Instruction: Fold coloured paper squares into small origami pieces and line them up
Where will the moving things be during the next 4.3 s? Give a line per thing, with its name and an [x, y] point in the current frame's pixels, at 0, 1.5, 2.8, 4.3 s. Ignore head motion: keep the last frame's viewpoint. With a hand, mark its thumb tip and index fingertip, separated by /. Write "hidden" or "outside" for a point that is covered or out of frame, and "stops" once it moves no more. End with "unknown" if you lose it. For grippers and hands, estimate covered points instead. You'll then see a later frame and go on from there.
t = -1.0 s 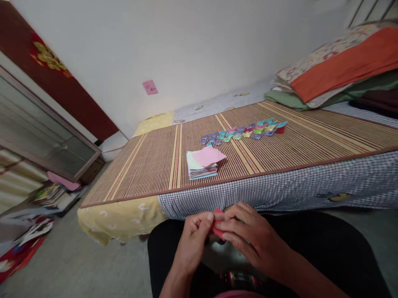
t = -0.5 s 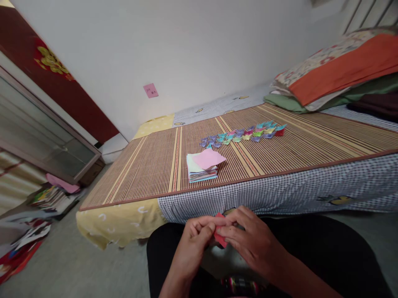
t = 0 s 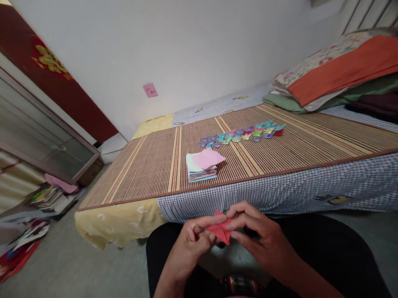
red origami paper: [221, 229] [225, 232] [226, 237] [220, 228]
left hand: [219, 234]/[224, 217] [224, 223]/[230, 240] [222, 227]/[220, 237] [216, 219]/[223, 229]
right hand: [234, 231]/[228, 235] [230, 223]/[237, 235] [227, 223]/[230, 234] [228, 221]/[233, 228]

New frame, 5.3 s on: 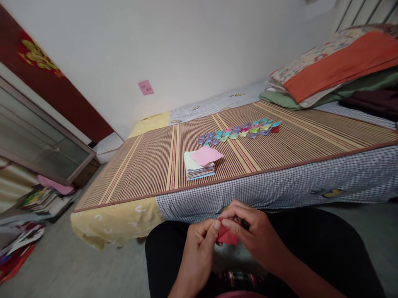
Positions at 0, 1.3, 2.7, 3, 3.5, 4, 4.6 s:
red origami paper: [226, 233] [234, 235] [217, 229] [221, 236] [217, 214] [218, 231] [219, 231]
left hand: [221, 219]/[227, 245] [231, 222]/[240, 240] [221, 220]/[222, 235] [221, 219]/[221, 236] [221, 218]/[228, 216] [218, 229]/[225, 216] [214, 225]/[221, 214]
right hand: [224, 219]/[220, 226] [226, 217]/[228, 226] [228, 224]/[233, 235] [230, 231]/[237, 238] [228, 216]/[230, 225] [233, 229]/[221, 227] [232, 232]/[220, 235]

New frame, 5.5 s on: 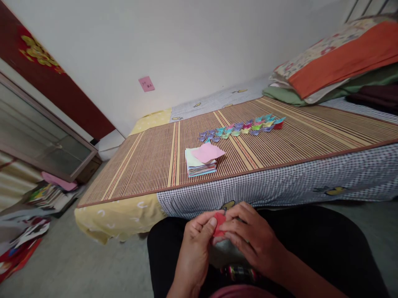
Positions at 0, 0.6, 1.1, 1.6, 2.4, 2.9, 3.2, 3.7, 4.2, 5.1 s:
red origami paper: [219, 223] [223, 221] [216, 215] [217, 215] [217, 215] [217, 214] [217, 216] [220, 216] [219, 218] [222, 219]
left hand: [220, 217]/[225, 213] [225, 223]/[229, 213] [215, 215]/[220, 208] [219, 216]/[222, 209] [216, 212]/[221, 209] [217, 213]/[222, 211] [221, 216]/[226, 218] [221, 219]/[229, 224] [219, 214]/[227, 232] [220, 215]/[229, 233]
right hand: [228, 228]/[223, 234] [226, 222]/[227, 232] [228, 218]/[226, 223] [226, 215]/[228, 226] [227, 212]/[226, 225] [227, 215]/[225, 219] [226, 213]/[229, 225] [227, 212]/[232, 228] [230, 216]/[231, 223] [232, 216]/[234, 228]

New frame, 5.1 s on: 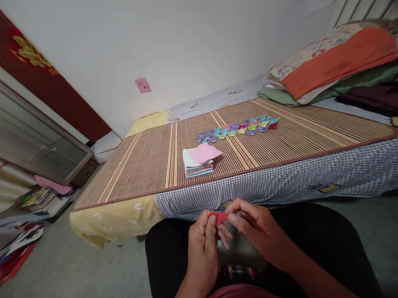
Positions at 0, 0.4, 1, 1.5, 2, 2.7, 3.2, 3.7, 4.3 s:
red origami paper: [219, 218] [220, 219] [220, 222] [226, 219] [227, 223] [224, 218] [219, 223] [209, 185] [196, 130]
left hand: [217, 214]/[227, 232] [218, 213]/[227, 232] [230, 219]/[229, 238] [223, 215]/[232, 228] [238, 223]/[237, 235] [221, 214]/[225, 236] [225, 221]/[228, 240] [207, 183]/[208, 178] [197, 131]/[196, 125]
right hand: [228, 215]/[231, 227] [227, 215]/[232, 229] [225, 216]/[224, 223] [230, 211]/[229, 219] [228, 211]/[232, 225] [224, 223]/[233, 239] [223, 228]/[237, 252] [216, 185]/[220, 203] [200, 130]/[201, 143]

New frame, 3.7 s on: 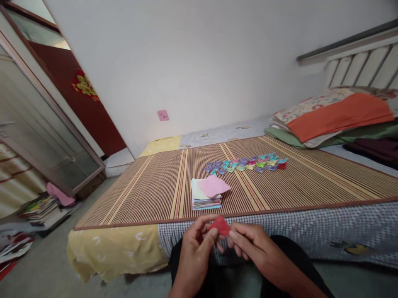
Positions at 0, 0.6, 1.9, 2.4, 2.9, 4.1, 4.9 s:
red origami paper: [220, 226] [209, 165] [208, 169] [205, 168] stops
left hand: [219, 225]/[219, 218] [210, 166]/[210, 160] [204, 168]/[206, 164] [206, 165]/[209, 164] [203, 171]/[206, 162] [204, 166]/[204, 169] [205, 166]/[206, 171]
right hand: [227, 228]/[230, 248] [213, 166]/[213, 177] [209, 164]/[210, 167] [209, 164]/[206, 166] [206, 169]/[202, 167] stops

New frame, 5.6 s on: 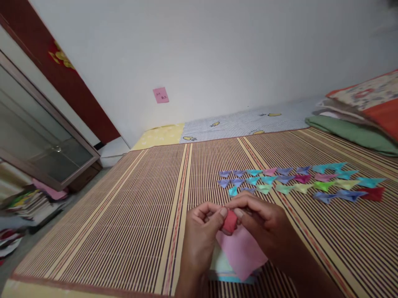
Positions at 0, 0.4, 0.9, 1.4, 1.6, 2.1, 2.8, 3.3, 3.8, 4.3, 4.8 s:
red origami paper: [230, 221] [220, 219] [223, 222] [223, 216] [223, 216] [221, 209] [227, 212] [225, 208] [228, 199] [228, 213] [220, 219]
left hand: [229, 207]/[230, 218] [221, 203]/[220, 214] [222, 203]/[223, 214] [222, 202]/[224, 212] [221, 202]/[224, 212] [234, 216]/[227, 210] [228, 207]/[228, 210] [224, 204]/[225, 207] [224, 201]/[229, 197] [228, 204]/[234, 210] [221, 204]/[226, 216]
right hand: [234, 210]/[228, 216] [226, 222]/[218, 222] [224, 213]/[226, 225] [227, 208]/[228, 221] [226, 208]/[228, 218] [227, 207]/[230, 214] [230, 203]/[232, 216] [227, 207]/[228, 213] [230, 208]/[228, 214] [230, 206]/[229, 206] [227, 222]/[220, 220]

